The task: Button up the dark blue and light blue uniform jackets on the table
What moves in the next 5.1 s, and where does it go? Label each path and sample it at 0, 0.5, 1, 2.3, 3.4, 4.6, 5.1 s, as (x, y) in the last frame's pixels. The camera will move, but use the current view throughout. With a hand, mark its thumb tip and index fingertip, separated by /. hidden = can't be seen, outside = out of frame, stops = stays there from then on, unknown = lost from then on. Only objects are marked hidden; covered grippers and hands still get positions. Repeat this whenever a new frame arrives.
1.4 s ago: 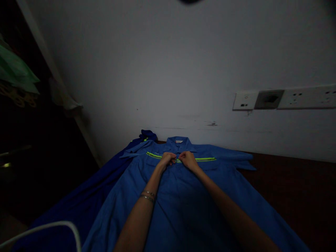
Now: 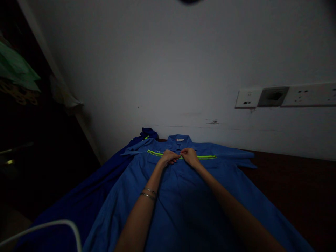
left hand: (181, 156)/(178, 159) (178, 155)/(176, 158) (180, 156)/(178, 158) (181, 155)/(178, 158) (175, 155)/(176, 154) (179, 154)/(180, 153) (175, 153)/(176, 153)

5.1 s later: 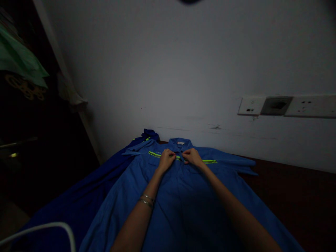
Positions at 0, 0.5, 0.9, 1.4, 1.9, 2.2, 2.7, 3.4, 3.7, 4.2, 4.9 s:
left hand: (176, 156)/(177, 156) (178, 152)/(179, 158) (182, 157)/(179, 159) (181, 159)/(179, 161) (181, 159)/(178, 162) (182, 159)/(177, 163) (180, 159)/(178, 161) (176, 156)/(177, 158) (178, 159)/(179, 155) stops

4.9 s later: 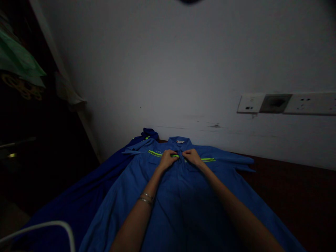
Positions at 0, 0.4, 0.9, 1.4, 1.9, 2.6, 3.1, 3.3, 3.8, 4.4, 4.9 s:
left hand: (178, 157)/(178, 155) (177, 156)/(179, 155) (178, 157)/(179, 157) (178, 157)/(180, 158) (178, 158)/(179, 158) (176, 155)/(176, 152) (175, 150)/(176, 148) (172, 156)/(173, 155) (160, 158)/(162, 158) (155, 166)/(159, 163) (146, 157)/(152, 154)
right hand: (183, 154)/(182, 156) (183, 154)/(181, 157) (182, 156)/(180, 154) (182, 158)/(180, 154) (183, 158)/(182, 156) (184, 152)/(183, 149) (186, 149)/(183, 147) (187, 149)/(184, 147) (190, 152)/(187, 151) (175, 157)/(171, 155) (162, 165)/(161, 163)

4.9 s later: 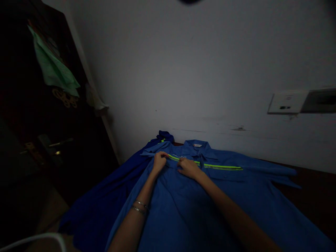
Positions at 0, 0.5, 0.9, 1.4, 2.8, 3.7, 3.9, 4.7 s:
left hand: (163, 159)/(169, 157) (168, 157)/(171, 154) (170, 155)/(169, 161) (174, 160)/(174, 166) (168, 156)/(167, 156) (175, 163)/(176, 163) stops
right hand: (180, 169)/(179, 167) (182, 161)/(181, 162) (181, 161)/(180, 162) (179, 164)/(178, 164) (179, 161)/(178, 160) (179, 163)/(178, 163) (179, 163)/(178, 163) (180, 160)/(178, 160)

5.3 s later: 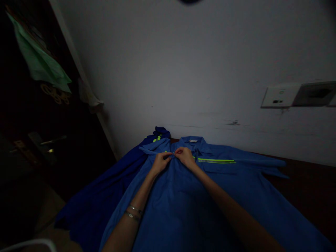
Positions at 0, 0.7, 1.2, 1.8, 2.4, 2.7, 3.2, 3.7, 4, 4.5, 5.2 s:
left hand: (171, 159)/(174, 154) (169, 156)/(173, 155) (171, 157)/(174, 156) (172, 156)/(174, 156) (172, 156)/(173, 153) (172, 156)/(171, 154) (174, 158)/(175, 158) stops

